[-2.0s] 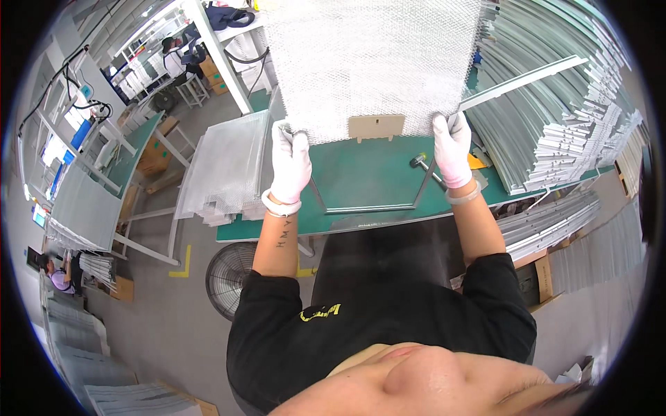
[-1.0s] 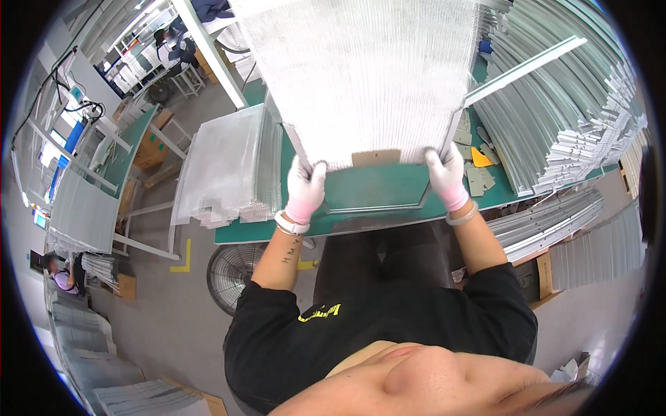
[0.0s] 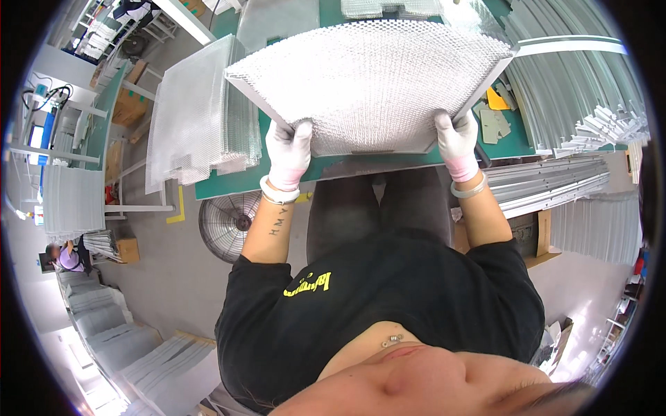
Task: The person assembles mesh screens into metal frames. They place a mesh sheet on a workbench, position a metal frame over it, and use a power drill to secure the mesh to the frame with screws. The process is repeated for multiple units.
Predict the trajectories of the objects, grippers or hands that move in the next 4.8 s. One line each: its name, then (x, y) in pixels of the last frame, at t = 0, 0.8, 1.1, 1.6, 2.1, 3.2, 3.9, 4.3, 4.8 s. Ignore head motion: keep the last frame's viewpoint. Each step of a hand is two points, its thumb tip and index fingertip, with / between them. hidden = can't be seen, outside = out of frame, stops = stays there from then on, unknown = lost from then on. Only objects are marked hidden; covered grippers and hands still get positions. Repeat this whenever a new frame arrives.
layered mesh panel with tan handle plate: (373, 94) (402, 230) (400, 233) (400, 230) (364, 96) (406, 217) (405, 223) (398, 207) (377, 108)
folding aluminium frame: (373, 104) (403, 233) (400, 235) (400, 232) (364, 99) (407, 220) (405, 224) (398, 208) (377, 109)
left hand: (308, 121)/(297, 100) (299, 279)/(356, 259) (367, 182)/(372, 157) (365, 173)/(369, 159) (278, 95)/(260, 82) (344, 198)/(356, 168) (396, 155)/(402, 139) (382, 135)/(379, 136) (270, 144)/(263, 126)
right hand: (435, 109)/(436, 91) (494, 249)/(498, 242) (479, 259)/(493, 252) (480, 254)/(491, 240) (404, 131)/(469, 84) (513, 240)/(507, 222) (493, 226)/(501, 223) (510, 198)/(504, 191) (489, 81)/(473, 67)

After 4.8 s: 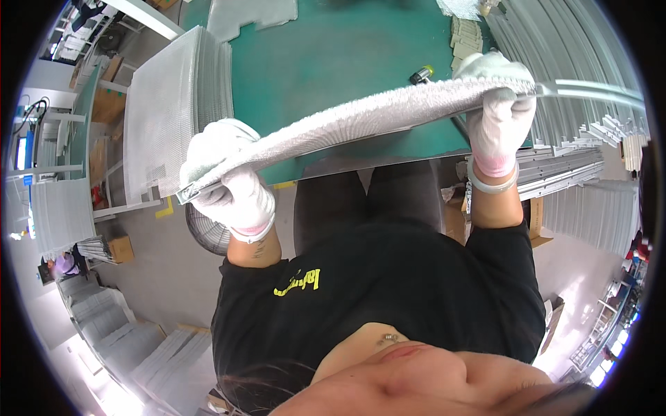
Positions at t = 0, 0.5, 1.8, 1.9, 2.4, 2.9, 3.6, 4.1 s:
layered mesh panel with tan handle plate: (359, 123) (352, 107) (311, 122) (310, 124) (304, 139) (306, 147) (308, 132) (341, 95)
folding aluminium frame: (359, 123) (352, 107) (310, 119) (309, 121) (302, 134) (306, 144) (308, 129) (341, 95)
left hand: (234, 174)/(225, 149) (230, 119)/(217, 103) (223, 87)/(190, 74) (225, 88)/(189, 76) (220, 96)/(185, 89) (211, 118)/(181, 107) (204, 120)/(187, 98) (206, 91)/(177, 77)
right hand: (497, 88)/(478, 65) (473, 68)/(481, 18) (384, 63)/(303, 46) (387, 67)/(307, 46) (320, 57)/(274, 48) (230, 124)/(245, 90) (289, 98)/(291, 69) (524, 55)/(524, 33)

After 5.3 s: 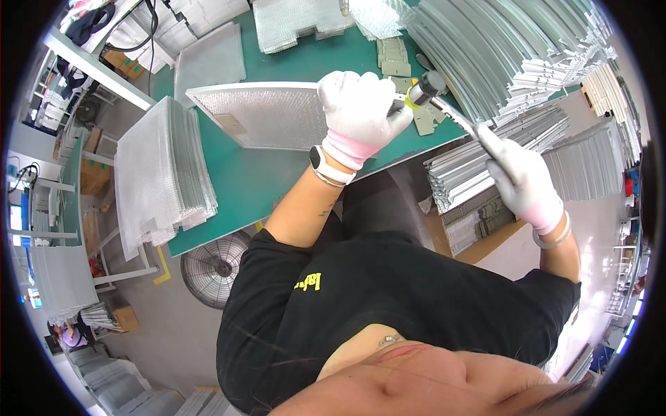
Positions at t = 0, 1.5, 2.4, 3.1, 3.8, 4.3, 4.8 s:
layered mesh panel with tan handle plate: (286, 116) (257, 114) (245, 105) (251, 113) (294, 174) (343, 189) (333, 202)
folding aluminium frame: (286, 116) (257, 114) (245, 105) (251, 113) (294, 174) (343, 189) (333, 202)
black-handled mallet: (466, 125) (360, 132) stops
power drill with grey screw feeder: hidden hidden (237, 24) (295, 25) (564, 40) outside (268, 67)
left hand: (400, 101)/(388, 103) (364, 93)/(354, 88) (370, 106)/(365, 90) (364, 109)/(356, 97) (298, 254)/(302, 245) (314, 141)/(302, 132) (285, 95)/(256, 52)

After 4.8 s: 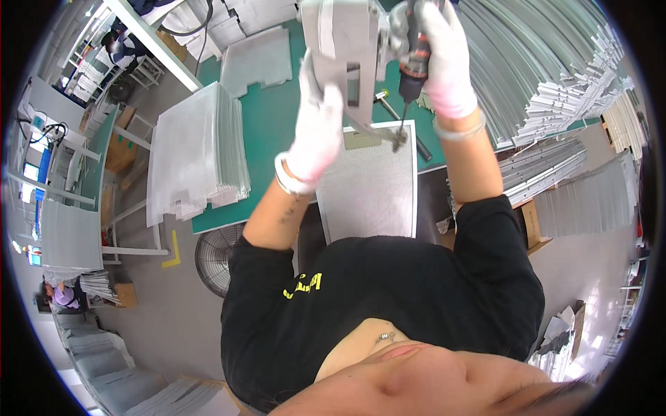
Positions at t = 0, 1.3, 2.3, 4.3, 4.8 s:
layered mesh panel with tan handle plate: (367, 189) (366, 195) (408, 220) (395, 208) (449, 102)
folding aluminium frame: (367, 189) (366, 195) (408, 216) (395, 205) (449, 102)
power drill with grey screw feeder: (375, 47) (436, 71) (376, 96) hidden outside
left hand: (339, 91)/(316, 53) (356, 132)/(351, 119) (386, 205)/(384, 185) (381, 174)/(372, 138) (228, 177)/(215, 160)

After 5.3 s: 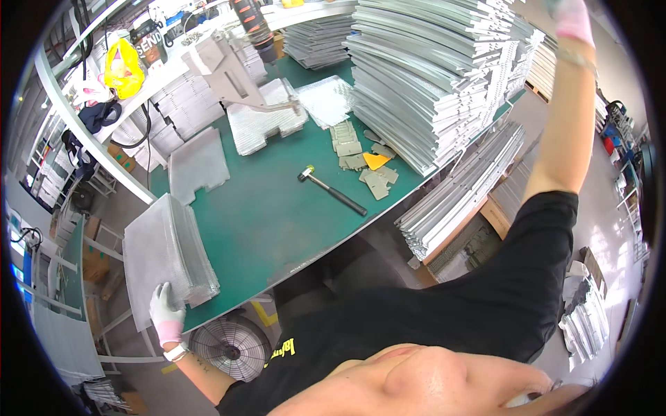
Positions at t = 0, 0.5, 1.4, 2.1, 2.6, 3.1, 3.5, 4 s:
flat notched mesh sheet: (151, 255) (87, 242) (264, 229) stops
wavy notched mesh sheet: (265, 116) (265, 116) (265, 116) (265, 116) (272, 118) (272, 111) (247, 140) (256, 224)
left hand: (185, 306)/(169, 281) (125, 304)/(112, 292) (268, 254)/(248, 237) (272, 253)/(263, 239) (329, 269)/(332, 254) (324, 277)/(329, 257) (292, 275)/(288, 260) (256, 264)/(224, 256)

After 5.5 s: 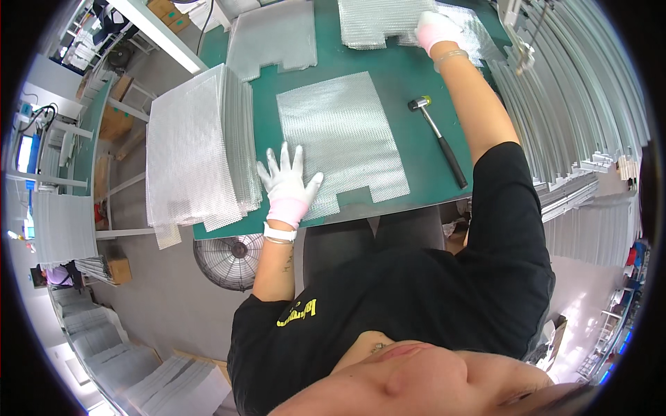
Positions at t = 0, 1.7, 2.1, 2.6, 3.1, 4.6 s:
wavy notched mesh sheet: (385, 19) (336, 139) (333, 145) stops
flat notched mesh sheet: (273, 36) (273, 36) (273, 36) (273, 36) (261, 38) (338, 147)
left hand: (318, 176)/(297, 147) (317, 191)/(289, 173) (317, 193)/(301, 165) (321, 196)/(308, 168) (322, 193)/(308, 166) (320, 188)/(287, 167)
right hand: (425, 29)/(428, 22) (390, 172)/(390, 149) (359, 136)/(359, 123) (302, 62)/(309, 51) (298, 54)/(307, 38) (393, 172)/(393, 146)

